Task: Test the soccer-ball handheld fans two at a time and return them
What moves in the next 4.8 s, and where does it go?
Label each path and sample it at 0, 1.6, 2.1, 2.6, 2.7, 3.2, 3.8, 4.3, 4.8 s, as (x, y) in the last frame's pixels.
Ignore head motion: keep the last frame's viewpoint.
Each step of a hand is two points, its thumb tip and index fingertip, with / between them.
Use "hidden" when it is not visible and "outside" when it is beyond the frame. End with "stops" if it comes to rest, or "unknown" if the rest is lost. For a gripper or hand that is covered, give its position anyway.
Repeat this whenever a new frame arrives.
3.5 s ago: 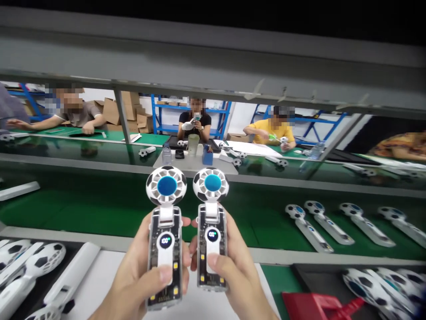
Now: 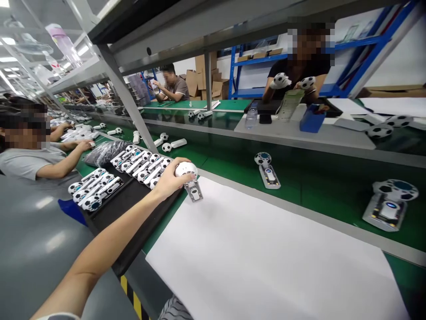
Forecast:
soccer-ball handheld fan: (190, 181) (198, 160) (200, 160) (208, 169) (225, 181) (247, 179) (249, 181) (241, 178) (192, 198)
left hand: (196, 174)/(193, 164) (186, 123)/(194, 128) (191, 124)/(195, 128) (202, 129)/(209, 140) (222, 138)/(229, 142) (249, 146)/(255, 148) (279, 165)/(264, 149) (266, 156)/(254, 142) (200, 195)/(208, 179)

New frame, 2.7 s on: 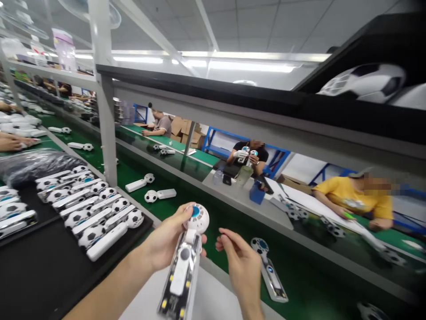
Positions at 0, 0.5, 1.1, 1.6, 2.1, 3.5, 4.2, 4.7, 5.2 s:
soccer-ball handheld fan: (184, 262) (205, 270) (207, 274) (199, 266) (134, 265) hidden hidden (160, 248) (160, 248)
soccer-ball handheld fan: (140, 182) (140, 182) (140, 182) (140, 182) (140, 182) (190, 204) (350, 264) (371, 230) (323, 218)
soccer-ball handheld fan: (160, 195) (160, 195) (160, 195) (160, 195) (160, 195) (327, 262) hidden (397, 248) (336, 232)
left hand: (193, 205)/(199, 210) (216, 223)/(220, 222) (240, 259)/(227, 228) (229, 243)/(219, 216) (148, 264)/(165, 239) (192, 196)/(187, 198) (244, 253)/(252, 239) (256, 265)/(261, 245) (256, 274)/(252, 235)
right hand: (221, 236)/(216, 233) (226, 251)/(220, 241) (226, 256)/(225, 227) (230, 249)/(228, 225) (210, 238)/(208, 234) (280, 234)/(273, 231) (347, 294)/(315, 252) (300, 281)/(290, 242) (280, 276)/(281, 238)

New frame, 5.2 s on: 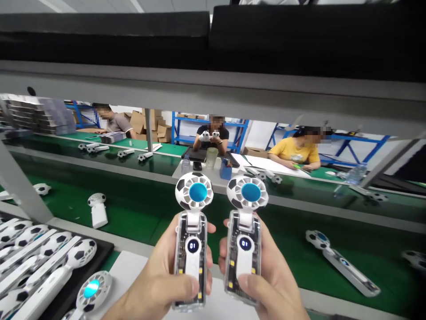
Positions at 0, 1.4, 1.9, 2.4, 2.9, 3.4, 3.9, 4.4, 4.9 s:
soccer-ball handheld fan: (192, 242) (94, 224) (167, 211) (172, 219) (174, 227) stops
soccer-ball handheld fan: hidden hidden hidden hidden (210, 231) (200, 229) (217, 223) (236, 226) (253, 238)
soccer-ball handheld fan: (98, 210) (98, 210) (98, 210) (98, 210) (98, 210) (98, 210) (98, 210) (157, 221) (169, 225)
left hand: (203, 286)/(205, 227) (122, 205)/(116, 215) (180, 210)/(173, 208) (177, 222)/(173, 213) (189, 219)/(186, 208) (184, 215)/(191, 202) (167, 210)/(167, 207) (171, 222)/(167, 210) (179, 223)/(177, 212)

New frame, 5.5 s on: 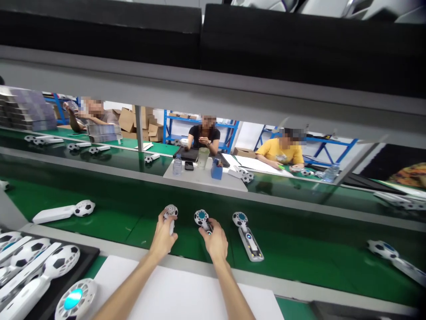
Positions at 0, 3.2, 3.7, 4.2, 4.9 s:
soccer-ball handheld fan: (206, 228) (332, 299) stops
soccer-ball handheld fan: (65, 212) hidden hidden (178, 241) (192, 243)
right hand: (204, 226)/(208, 220) (301, 264)/(277, 221) outside/(336, 262) outside/(263, 272) (244, 299)/(248, 218)

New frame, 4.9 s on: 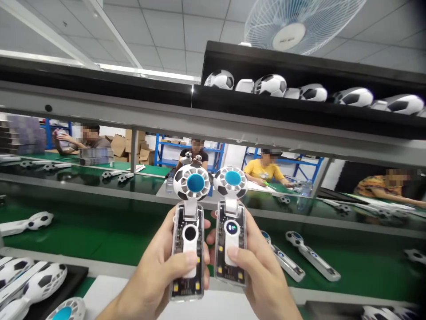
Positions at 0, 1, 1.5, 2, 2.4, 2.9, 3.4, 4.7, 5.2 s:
soccer-ball handheld fan: (231, 226) (235, 252) (227, 246) (222, 243) (220, 241) (222, 235) (227, 240) (309, 261) (309, 261)
soccer-ball handheld fan: (189, 233) (184, 226) (182, 221) (179, 216) (174, 215) (148, 244) hidden (245, 257) (245, 257)
soccer-ball handheld fan: (27, 224) (27, 224) (27, 224) (27, 224) (27, 224) (27, 224) (27, 224) (27, 224) (132, 252)
left hand: (199, 254)/(200, 222) (196, 246)/(194, 216) (190, 254)/(192, 212) (188, 237)/(189, 211) (183, 228)/(185, 207) (167, 216)/(156, 216) unknown
right hand: (227, 242)/(229, 202) (231, 242)/(218, 240) unknown

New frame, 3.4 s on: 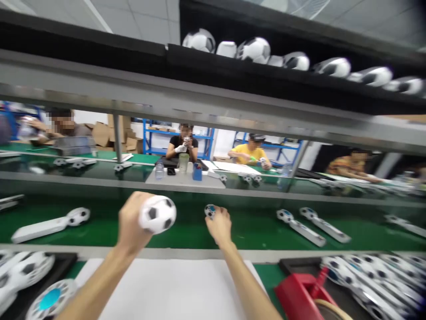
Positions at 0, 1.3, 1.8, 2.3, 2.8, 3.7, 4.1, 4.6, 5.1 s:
soccer-ball handheld fan: (212, 216) (280, 225) stops
soccer-ball handheld fan: (52, 226) (52, 226) (108, 218) hidden (197, 179) hidden hidden hidden (174, 203)
soccer-ball handheld fan: (10, 202) (10, 202) (10, 202) (10, 202) (19, 217) (74, 220) (163, 183) (157, 191) (158, 186)
right hand: (208, 214)/(213, 208) (199, 219)/(198, 215) (196, 211)/(196, 205) (170, 209)/(164, 220) (206, 188)/(202, 197) (229, 181)/(217, 188) (219, 187)/(206, 182) (193, 207)/(186, 185) (184, 214)/(182, 189)

